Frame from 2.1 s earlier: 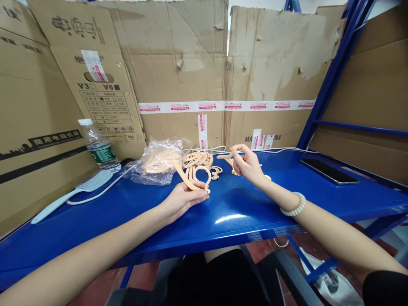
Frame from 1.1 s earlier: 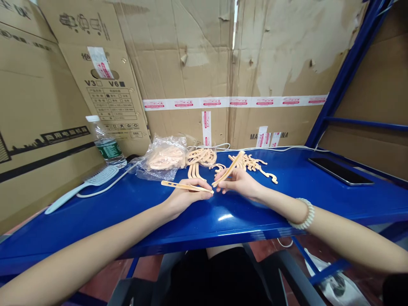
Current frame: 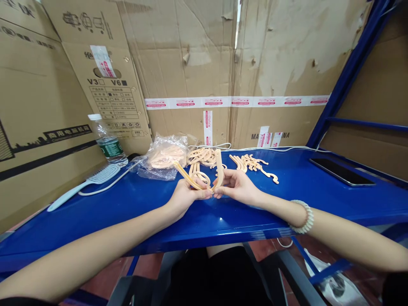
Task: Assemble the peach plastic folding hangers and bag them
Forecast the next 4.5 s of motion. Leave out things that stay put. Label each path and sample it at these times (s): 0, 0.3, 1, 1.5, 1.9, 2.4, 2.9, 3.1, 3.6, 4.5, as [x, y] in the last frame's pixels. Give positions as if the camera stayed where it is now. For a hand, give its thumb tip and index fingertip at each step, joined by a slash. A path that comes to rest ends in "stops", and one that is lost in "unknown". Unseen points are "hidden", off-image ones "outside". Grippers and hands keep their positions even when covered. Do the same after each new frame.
peach plastic hanger with hook: [196, 184] [200, 180] [215, 176] [220, 191] [220, 185] [220, 185] stops
peach plastic hanger arm: [220, 171] [225, 166] [239, 176] [242, 191] [240, 187] stops
left hand: [216, 195]/[206, 190] [215, 186]/[207, 183] [191, 179]/[190, 175] [198, 194]/[195, 194] [195, 191]/[194, 191] [187, 191]/[188, 190] [188, 187]/[187, 188] [188, 187]/[188, 187] [187, 178]/[188, 177] [188, 184]/[189, 184]
right hand: [212, 193]/[217, 187] [209, 189]/[217, 181] [249, 178]/[249, 175] [258, 193]/[258, 189] [255, 196]/[256, 186] [266, 182]/[260, 177] [256, 190]/[256, 184] [255, 188]/[256, 183] [254, 158]/[255, 159] [268, 179]/[275, 173]

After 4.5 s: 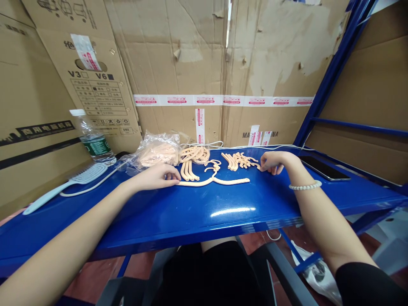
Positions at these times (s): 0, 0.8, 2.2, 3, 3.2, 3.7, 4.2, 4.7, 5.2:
peach plastic hanger arm: [191, 171] [191, 171] [191, 170] [197, 162] [193, 165] [181, 174] [185, 181] [187, 185] [187, 184]
left hand: [179, 182]/[180, 182] [178, 175]/[183, 176] [183, 176]/[187, 178] [194, 174]/[193, 167] [194, 175]/[193, 162] [199, 180]/[192, 179] [198, 182]/[193, 185] [200, 184]/[196, 190] [199, 184]/[196, 190]
right hand: [257, 175]/[263, 170] [235, 163]/[237, 165] [222, 163]/[219, 165] [220, 160]/[217, 162] [216, 160]/[213, 165] [210, 178]/[213, 167] [211, 177]/[210, 177] stops

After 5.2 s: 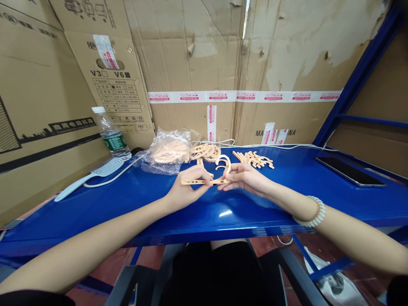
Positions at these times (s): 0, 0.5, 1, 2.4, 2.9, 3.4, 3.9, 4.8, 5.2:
peach plastic hanger arm: [200, 182] [199, 179] [198, 177] [201, 168] [194, 168] [193, 169] [193, 169] [196, 172] [179, 163]
peach plastic hanger hook: [226, 163] [227, 163] [225, 165] [225, 163] [216, 162] [210, 159] [212, 160] [216, 165] [195, 150]
left hand: [212, 182]/[208, 188] [212, 182]/[208, 186] [214, 183]/[208, 183] [219, 185]/[211, 173] [220, 185]/[214, 182] [215, 180]/[211, 177] [218, 183]/[213, 179] [220, 187]/[215, 184] [204, 168]/[200, 166]
right hand: [222, 178]/[224, 177] [221, 179]/[225, 176] [223, 180]/[225, 179] [217, 180]/[220, 177] [230, 156]/[229, 159] [242, 166]/[238, 169] [242, 166]/[239, 168] [230, 167]/[231, 164] [220, 167]/[208, 167]

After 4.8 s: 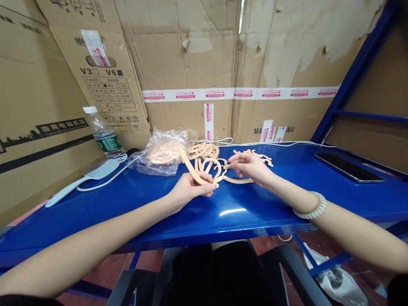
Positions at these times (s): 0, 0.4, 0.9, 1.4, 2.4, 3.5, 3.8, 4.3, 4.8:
peach plastic hanger arm: [193, 173] [175, 163] [174, 164] [185, 169] [186, 183] [193, 181] [192, 178] [189, 169] [202, 180]
peach plastic hanger hook: [214, 165] [192, 149] [191, 149] [198, 157] [205, 181] [207, 183] [206, 173] [210, 157] [220, 162]
peach plastic hanger arm: hidden [206, 167] [203, 162] [230, 167] [232, 170] [232, 175] [232, 176] [234, 173] [239, 178]
left hand: [219, 187]/[213, 184] [201, 168]/[197, 166] [201, 167]/[197, 167] [212, 177]/[206, 176] [217, 192]/[213, 188] [217, 201]/[214, 196] [218, 193]/[207, 190] [202, 171]/[198, 171] [193, 180]/[190, 180]
right hand: [229, 166]/[230, 164] [218, 166]/[206, 166] [207, 162]/[206, 161] [233, 161]/[234, 164] [237, 157]/[237, 160] [238, 164]/[239, 167] [234, 164]/[240, 168] [238, 172]/[241, 170] [251, 180]/[250, 179]

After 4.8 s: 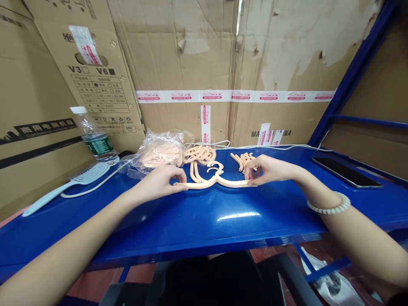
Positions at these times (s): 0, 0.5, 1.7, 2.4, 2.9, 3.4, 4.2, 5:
peach plastic hanger arm: [197, 186] [199, 198] [201, 192] [202, 190] [202, 194] [202, 193] [200, 194] [197, 196]
peach plastic hanger hook: [217, 167] [216, 179] [218, 172] [218, 173] [215, 173] stops
peach plastic hanger arm: [237, 184] [235, 196] [239, 194] [232, 186] [233, 193] [232, 190] [235, 191] [240, 192]
left hand: [188, 187]/[184, 186] [186, 194]/[182, 195] [195, 195]/[201, 189] [196, 192]/[200, 191] [193, 192]/[193, 193] [193, 193]/[193, 194] [193, 188]/[194, 187] [187, 178]/[189, 180]
right hand: [249, 187]/[248, 184] [250, 195]/[250, 193] [226, 164]/[225, 161] [239, 190]/[238, 188] [239, 194]/[243, 192] [242, 191]/[246, 189] [243, 190]/[248, 188] [240, 178]/[247, 180]

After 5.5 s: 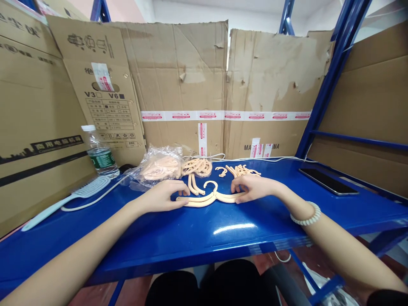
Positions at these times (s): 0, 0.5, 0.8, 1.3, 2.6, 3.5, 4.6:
peach plastic hanger arm: [194, 185] [194, 185] [194, 185] [194, 185] [194, 183] [191, 191] [191, 216]
peach plastic hanger hook: hidden hidden hidden hidden [226, 158] [226, 180] [214, 188]
left hand: [186, 201]/[188, 199] [180, 187]/[178, 186] [175, 185]/[173, 183] [185, 186]/[188, 185] [188, 182]/[193, 187] [201, 200]/[187, 188] [202, 213]/[199, 220]

